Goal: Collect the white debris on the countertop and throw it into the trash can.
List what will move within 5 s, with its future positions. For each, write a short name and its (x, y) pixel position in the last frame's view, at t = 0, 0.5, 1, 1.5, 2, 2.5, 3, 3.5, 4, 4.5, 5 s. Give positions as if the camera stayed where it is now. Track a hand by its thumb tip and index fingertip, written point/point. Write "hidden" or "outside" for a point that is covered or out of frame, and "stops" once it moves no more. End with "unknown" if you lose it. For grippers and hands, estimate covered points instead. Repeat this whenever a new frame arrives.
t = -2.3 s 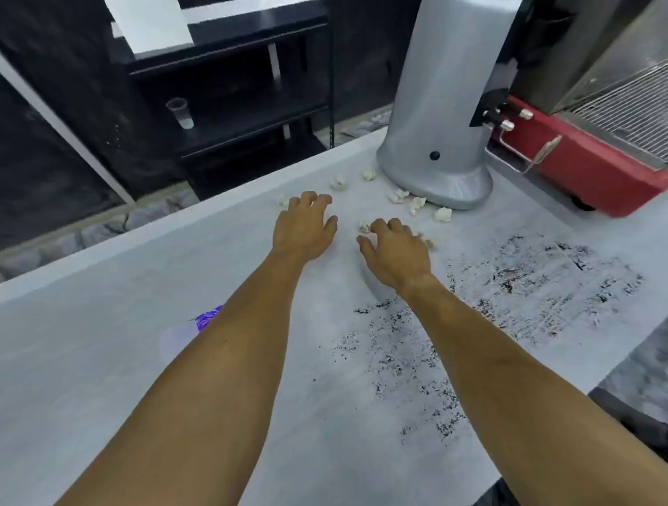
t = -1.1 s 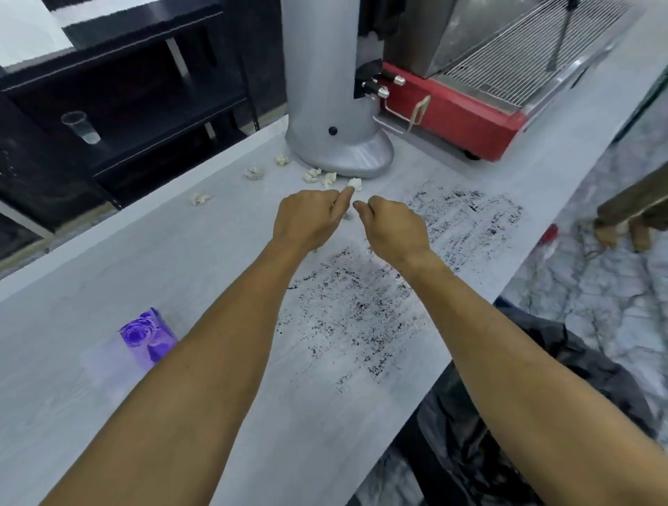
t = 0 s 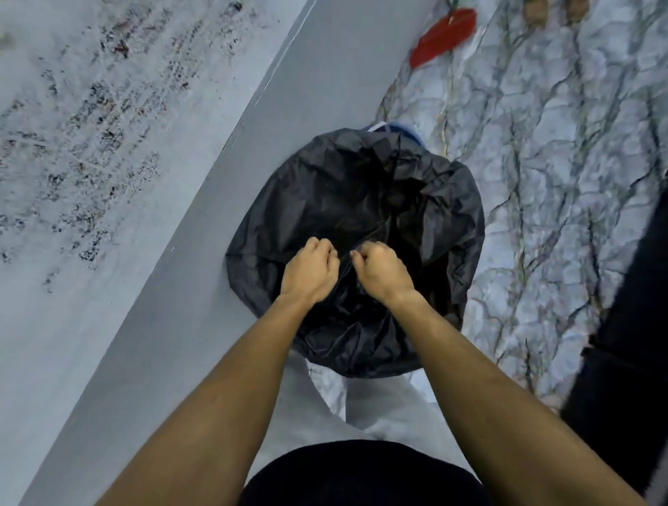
crumpled white paper ball: outside outside outside hidden hidden hidden hidden (333, 265) (347, 271) stops
left hand: (334, 251)/(328, 259) (323, 252)/(320, 250) (57, 51)/(71, 57) outside outside outside (277, 194)/(272, 237) (298, 266)/(296, 283) (92, 101)/(109, 111) outside outside
right hand: (353, 251)/(364, 267) (347, 249)/(345, 249) outside outside outside outside/(12, 36) (293, 183)/(324, 202) (330, 266)/(330, 272) (141, 38)/(146, 47) outside outside

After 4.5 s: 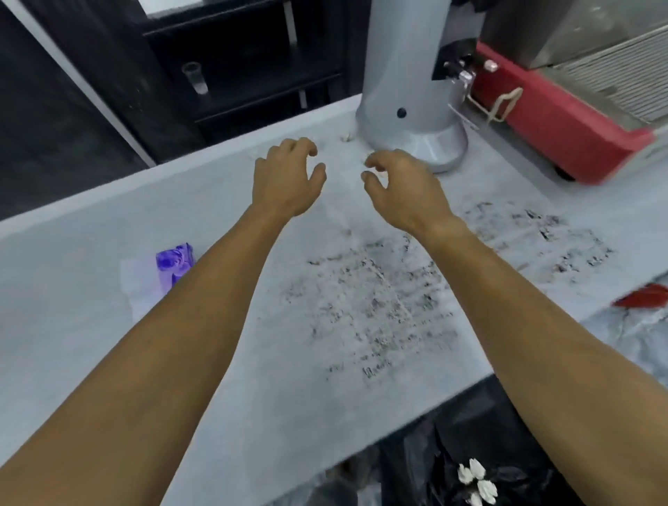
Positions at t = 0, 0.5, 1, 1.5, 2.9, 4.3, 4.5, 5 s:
left hand: (320, 164)/(311, 154) (277, 148)/(265, 140) (291, 151)/(283, 164) (468, 219)/(444, 229) (538, 464)/(523, 456) (353, 143)/(356, 126) (353, 140)/(352, 130) (340, 126)/(326, 139)
right hand: (368, 171)/(369, 161) (300, 143)/(310, 131) (317, 148)/(320, 144) (494, 224)/(500, 233) (551, 470)/(547, 453) (361, 149)/(361, 141) (358, 151)/(359, 140) (358, 149)/(353, 140)

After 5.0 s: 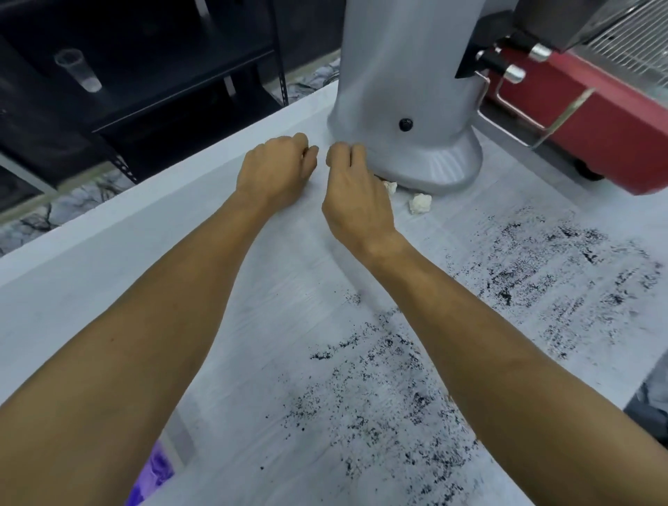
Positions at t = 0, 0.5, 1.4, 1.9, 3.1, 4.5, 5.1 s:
left hand: (311, 144)/(292, 162) outside/(617, 339) outside/(565, 503) outside (380, 188)/(367, 190) outside outside
right hand: (347, 179)/(337, 165) outside outside outside (425, 206)/(419, 192) outside outside

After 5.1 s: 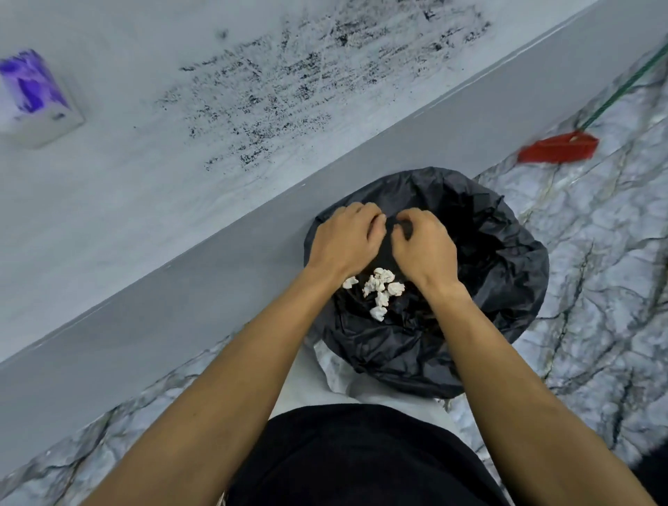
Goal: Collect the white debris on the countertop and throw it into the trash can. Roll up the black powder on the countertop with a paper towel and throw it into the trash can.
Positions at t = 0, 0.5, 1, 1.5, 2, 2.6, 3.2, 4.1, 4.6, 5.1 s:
white paper towel: hidden outside outside (1, 98) outside outside (54, 102) (75, 158) (102, 181) (113, 186)
left hand: (379, 217)/(377, 219) (109, 3)/(123, 13) outside (56, 126)/outside (50, 114)/outside (52, 103)/(5, 73) outside (49, 161)/(35, 132) (51, 154)/(55, 150) (60, 195)/(69, 186)
right hand: (399, 227)/(398, 218) (198, 16)/outside outside (18, 107)/outside outside outside (60, 33)/(37, 37) (122, 140)/(102, 130) (131, 148)/(118, 118) (160, 156)/(149, 156)

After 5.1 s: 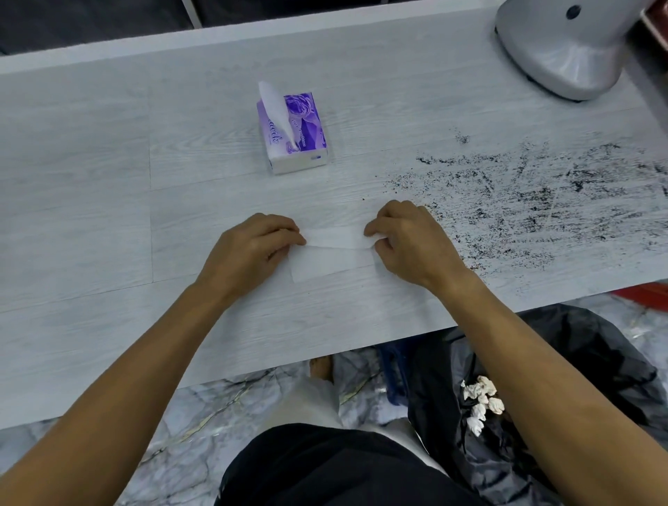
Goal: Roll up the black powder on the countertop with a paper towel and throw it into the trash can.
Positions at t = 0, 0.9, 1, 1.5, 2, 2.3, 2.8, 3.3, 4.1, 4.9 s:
purple tissue pack: (293, 133) (293, 133) (293, 133) (293, 133) (293, 133) (296, 116) stops
white paper towel: (332, 250) (333, 241) (337, 241) (344, 251) (284, 211) (316, 178) (401, 190) (270, 239) (402, 266) (426, 265)
black powder: (530, 200) (530, 200) (530, 200) (530, 200) (530, 200) (530, 200) (491, 218) (463, 251) (463, 251) (502, 222)
left hand: (285, 244)/(296, 238) (311, 261)/(308, 242) (313, 257)/(313, 245) (327, 263)/(328, 244) (270, 232)/(268, 219) (298, 196)/(298, 183) (388, 207)/(389, 195) (252, 261)/(250, 250) (398, 299)/(396, 278) (419, 297)/(419, 281)
right hand: (384, 238)/(371, 232) (367, 247)/(357, 235) (372, 241)/(360, 233) (386, 232)/(365, 235) (306, 192)/(292, 190) (338, 154)/(325, 162) (419, 163)/(404, 171) (295, 203)/(274, 217) (412, 233)/(398, 242) (428, 237)/(417, 244)

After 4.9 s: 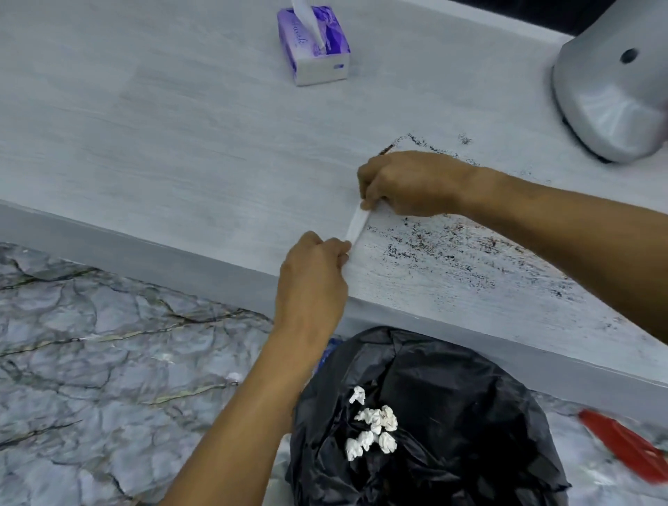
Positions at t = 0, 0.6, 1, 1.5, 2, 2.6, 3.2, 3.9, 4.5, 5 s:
white paper towel: (357, 224) (379, 107) (407, 172) (454, 93) (451, 155) (480, 144) (533, 116) (596, 159) (587, 185) (600, 159)
black powder: (464, 235) (453, 216) (471, 242) (472, 239) (478, 241) (469, 239) (469, 239) (469, 239) (477, 243) (478, 246)
left hand: (331, 247)/(341, 235) (344, 107)/(356, 103) (365, 171)/(384, 171) (426, 84)/(436, 79) (416, 150)/(432, 150) (446, 134)/(462, 135) (507, 99)/(519, 100) (571, 141)/(583, 141) (557, 165)/(571, 168) (565, 135)/(583, 141)
right hand: (373, 198)/(361, 204) (423, 106)/(402, 108) (453, 166)/(427, 165) (505, 90)/(478, 92) (489, 159)/(470, 162) (523, 155)/(500, 146) (579, 142)/(562, 142) (636, 185)/(617, 167) (638, 205)/(612, 195) (643, 188)/(616, 180)

